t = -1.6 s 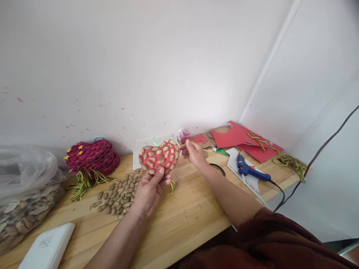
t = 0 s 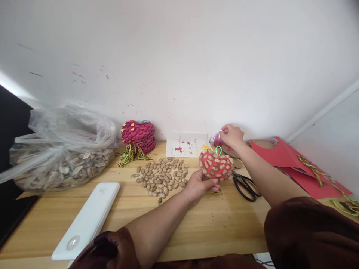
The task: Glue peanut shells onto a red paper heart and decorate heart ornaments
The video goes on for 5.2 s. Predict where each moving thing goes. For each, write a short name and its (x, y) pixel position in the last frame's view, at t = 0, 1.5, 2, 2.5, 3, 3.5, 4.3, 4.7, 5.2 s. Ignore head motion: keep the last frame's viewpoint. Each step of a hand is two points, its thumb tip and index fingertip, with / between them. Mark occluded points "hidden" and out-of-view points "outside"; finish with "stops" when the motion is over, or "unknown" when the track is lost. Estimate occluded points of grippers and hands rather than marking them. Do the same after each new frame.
red paper heart covered with peanut shells: (216, 165) (205, 159) (207, 158) (210, 160) (211, 162) (211, 162) (210, 161) stops
white-handled brush with pink tip: (220, 135) hidden (229, 130) (228, 144) (225, 147) (225, 147) (222, 149) (227, 148) (227, 150)
left hand: (222, 180)/(216, 176) (213, 170)/(205, 168) (213, 170)/(206, 166) (213, 169)/(207, 167) (216, 173)/(209, 171) (215, 173)/(209, 172) (216, 173)/(209, 172) (214, 172)/(208, 171) (211, 171)/(207, 173)

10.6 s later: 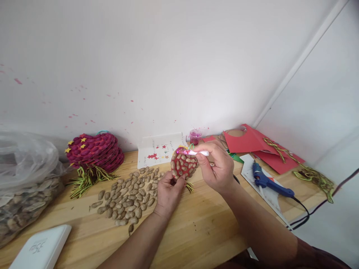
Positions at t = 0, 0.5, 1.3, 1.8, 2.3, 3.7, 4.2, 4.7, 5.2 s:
white-handled brush with pink tip: (193, 152) (193, 152) (192, 154) (192, 153) (193, 152) (199, 145) (194, 150) (189, 154) (187, 154)
right hand: (198, 154)/(195, 152) (198, 153)/(194, 152) (195, 156)/(192, 154) (197, 154)/(193, 153) (198, 152)/(193, 152) (204, 144)/(200, 143) (199, 150)/(195, 149) (192, 155)/(188, 154) (189, 156)/(186, 155)

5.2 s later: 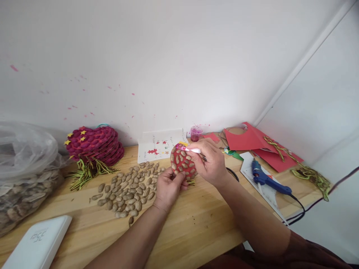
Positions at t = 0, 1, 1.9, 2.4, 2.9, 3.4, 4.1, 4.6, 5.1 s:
white-handled brush with pink tip: (189, 149) (189, 148) (193, 146) (194, 145) (196, 144) (197, 143) (198, 143) (195, 145) (193, 145)
right hand: (191, 151)/(187, 150) (192, 150)/(188, 149) (195, 147)/(192, 147) (198, 144)/(195, 146) (199, 144)/(196, 145) (200, 143)/(197, 144) (200, 143)/(197, 144) (198, 145)/(194, 146) (197, 146)/(193, 146)

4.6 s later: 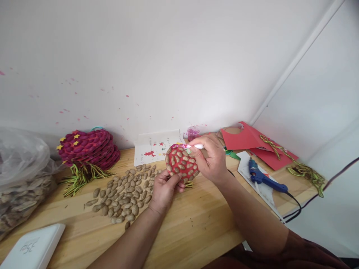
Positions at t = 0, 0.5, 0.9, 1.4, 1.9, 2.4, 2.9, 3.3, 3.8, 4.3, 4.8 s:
right hand: (194, 146)/(190, 147) (192, 147)/(189, 147) (193, 147)/(190, 147) (191, 149)/(188, 148) (188, 151)/(185, 150) (190, 150)/(187, 150) (190, 150)/(187, 149) (190, 150)/(187, 150) (191, 148)/(188, 149) (193, 147)/(189, 147) (198, 143)/(195, 141)

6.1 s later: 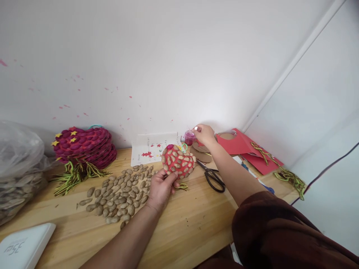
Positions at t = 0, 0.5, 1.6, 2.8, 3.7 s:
white-handled brush with pink tip: (193, 132) (194, 131) (196, 150) (195, 151) (192, 153)
right hand: (192, 130)/(192, 132) (194, 129)/(194, 131) (201, 151)/(199, 148) (198, 152)/(195, 151) (195, 154)/(192, 153)

